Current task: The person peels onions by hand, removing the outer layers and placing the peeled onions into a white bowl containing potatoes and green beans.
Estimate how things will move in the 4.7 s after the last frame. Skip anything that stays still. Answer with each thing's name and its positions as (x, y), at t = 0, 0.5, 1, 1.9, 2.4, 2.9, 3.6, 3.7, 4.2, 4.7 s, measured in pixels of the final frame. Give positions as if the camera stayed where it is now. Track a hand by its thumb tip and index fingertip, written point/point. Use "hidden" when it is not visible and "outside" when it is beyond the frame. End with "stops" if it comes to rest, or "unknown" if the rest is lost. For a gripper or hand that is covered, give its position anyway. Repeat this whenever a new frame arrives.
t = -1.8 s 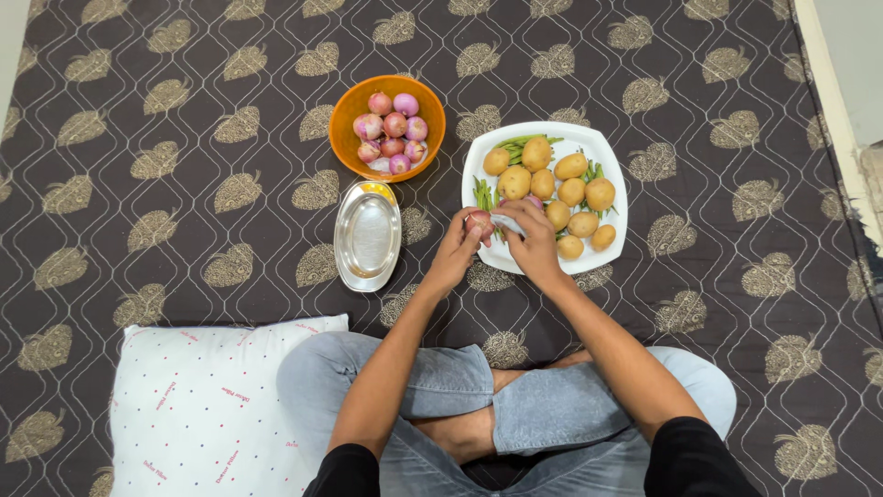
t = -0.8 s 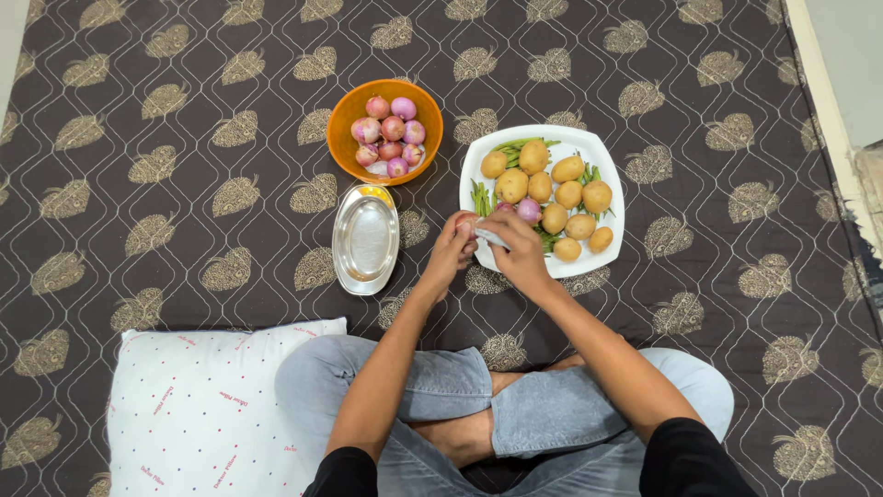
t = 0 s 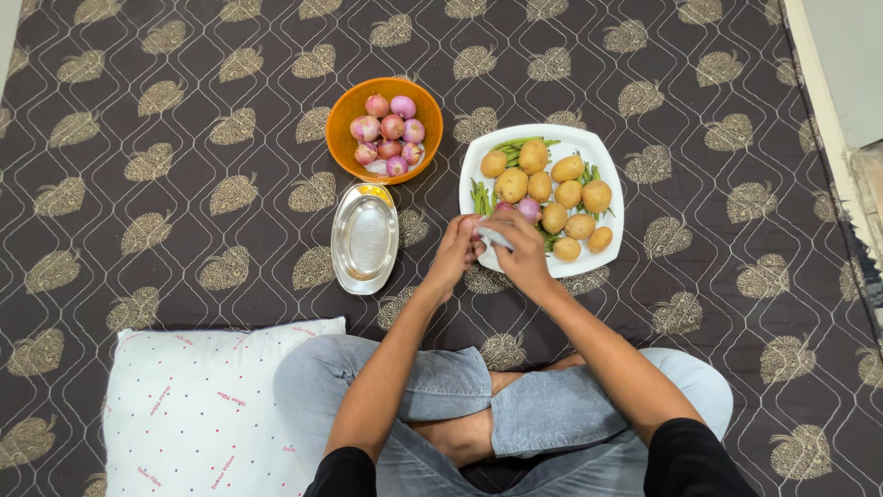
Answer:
small knife with pale grey handle: (493, 236) (504, 228) (490, 241) (493, 241) (492, 240) (495, 240) (495, 240) (492, 241) (510, 225) (506, 231)

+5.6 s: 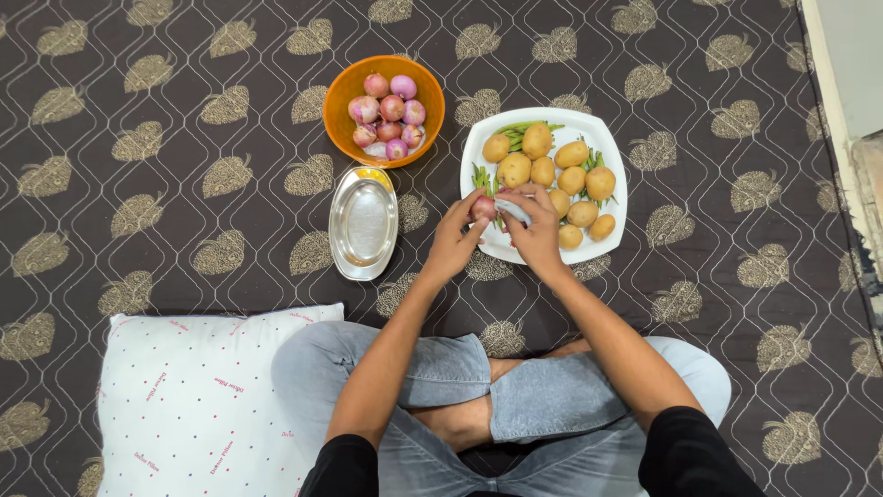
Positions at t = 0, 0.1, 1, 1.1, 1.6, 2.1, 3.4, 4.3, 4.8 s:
small knife with pale grey handle: (512, 210) (510, 212) (509, 215) (505, 216) (509, 214) (501, 222) (507, 216) (490, 233) (512, 212)
right hand: (503, 214)/(495, 197) (501, 214)/(495, 197) (501, 219)/(493, 203) (499, 220)/(491, 204) (501, 218)/(493, 200) (499, 226)/(487, 209) (504, 222)/(490, 204) (494, 234)/(480, 217) (502, 218)/(497, 203)

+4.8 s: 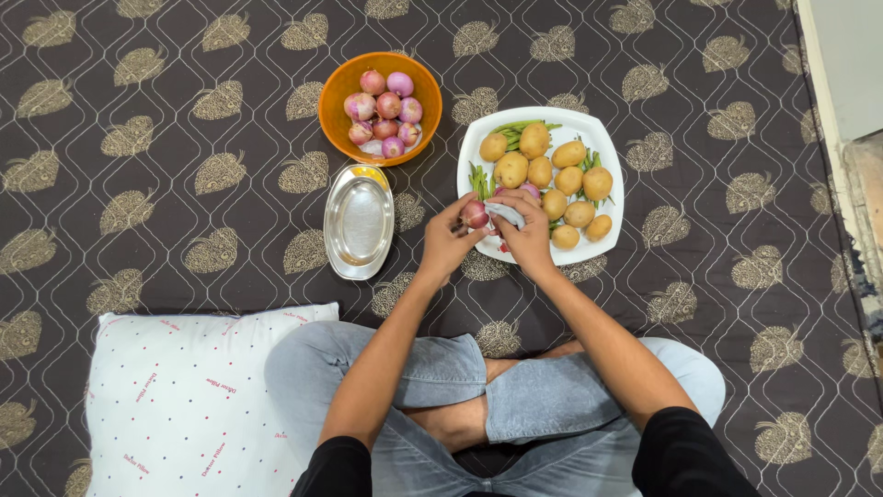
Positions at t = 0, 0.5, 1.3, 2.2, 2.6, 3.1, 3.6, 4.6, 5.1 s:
small knife with pale grey handle: (505, 213) (500, 219) (498, 218) (492, 226) (498, 222) (500, 219) (493, 225) (500, 216) (505, 211)

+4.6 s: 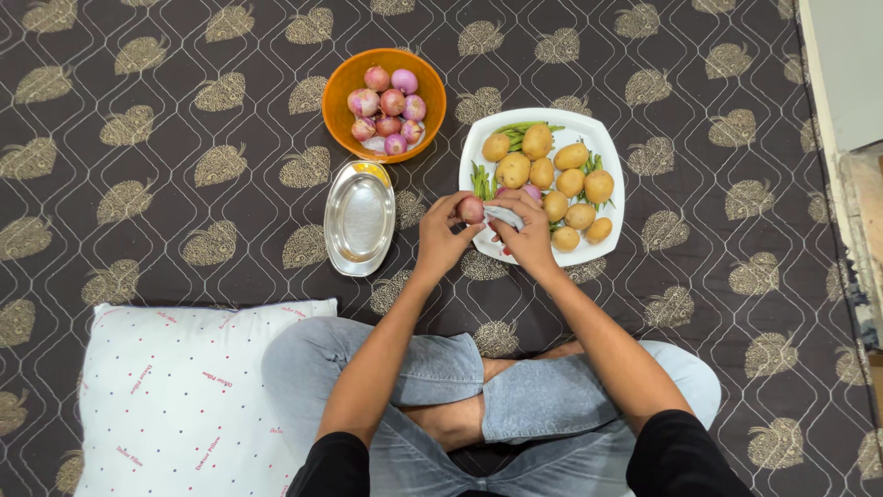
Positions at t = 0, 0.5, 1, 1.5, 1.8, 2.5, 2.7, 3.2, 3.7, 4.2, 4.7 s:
small knife with pale grey handle: (504, 215) (508, 211) (505, 217) (496, 224) (496, 224) (489, 231) (494, 225) (482, 235) (499, 222) (488, 234) (496, 226)
left hand: (483, 225)/(473, 193) (488, 228)/(476, 198) (466, 202)/(475, 204) (462, 197)/(476, 205) (461, 197)/(475, 200) (465, 200)/(475, 214) (472, 203)/(479, 215) (454, 198)/(470, 216) (472, 206)/(483, 224) (462, 201)/(477, 207) (462, 204)/(477, 214)
right hand: (494, 220)/(489, 205) (499, 216)/(491, 200) (494, 221)/(490, 203) (496, 225)/(486, 208) (497, 226)/(485, 209) (495, 233)/(482, 214) (497, 229)/(484, 208) (487, 238)/(474, 219) (498, 225)/(490, 206) (491, 235)/(479, 217) (495, 231)/(483, 212)

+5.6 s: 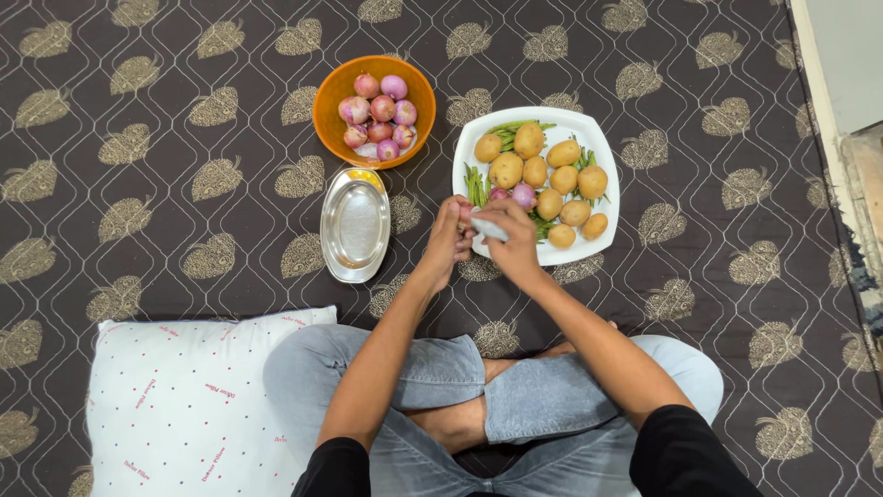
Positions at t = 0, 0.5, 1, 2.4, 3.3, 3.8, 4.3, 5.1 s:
small purple-red onion: (465, 213) (470, 217) (517, 179) hidden (549, 175) stops
small knife with pale grey handle: (488, 228) (502, 212) (592, 142) (548, 151) (483, 228) (477, 232) (480, 230) (484, 228)
small pinkish-red onion: (382, 108) (382, 108) (382, 108) (387, 95) (447, 225) stops
left hand: (453, 201)/(471, 205) (462, 210)/(471, 207) (517, 196)/(512, 160) (388, 114)/(372, 89) (464, 234)/(451, 201) (461, 233)/(448, 202) (464, 233)/(443, 199) (464, 236)/(450, 202)
right hand: (491, 230)/(474, 213) (501, 217)/(488, 199) (578, 146)/(579, 133) (540, 154)/(542, 137) (471, 228)/(467, 216) stops

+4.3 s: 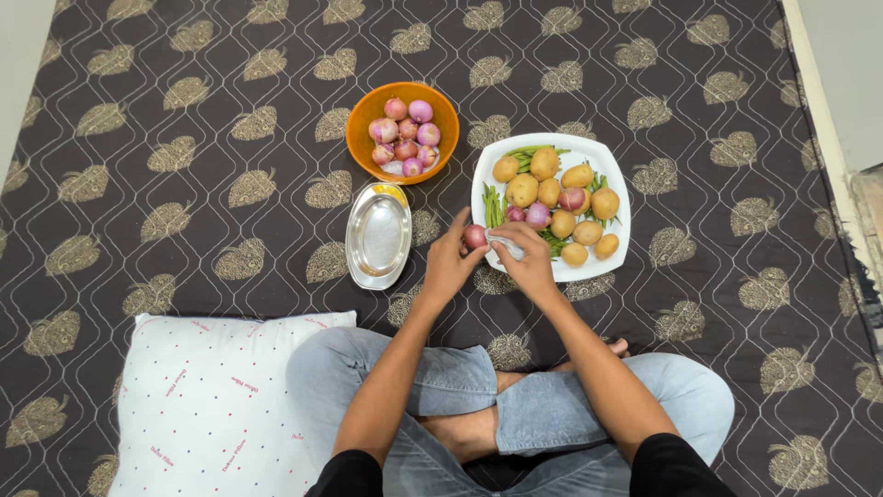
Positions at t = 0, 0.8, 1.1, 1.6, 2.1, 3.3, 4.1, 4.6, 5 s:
small knife with pale grey handle: (505, 246) (508, 245) (508, 244) (504, 250) (494, 256) (510, 275) (498, 323) (508, 322) (496, 327)
small pinkish-red onion: (475, 237) (479, 239) (477, 238) (476, 241) (478, 243) (483, 281) (478, 314) (484, 325) (482, 323)
left hand: (488, 249)/(470, 216) (488, 252)/(477, 219) (486, 250)/(476, 221) (483, 255)/(477, 226) (480, 256)/(478, 232) (488, 287)/(480, 257) (488, 305)/(479, 280) (488, 314)/(478, 288) (486, 313)/(477, 286)
right hand: (494, 244)/(492, 231) (496, 243)/(493, 230) (496, 240)/(493, 228) (493, 247)/(490, 235) (490, 255)/(484, 243) (496, 274)/(495, 262) (493, 317)/(492, 307) (500, 316)/(497, 305) (492, 322)/(488, 311)

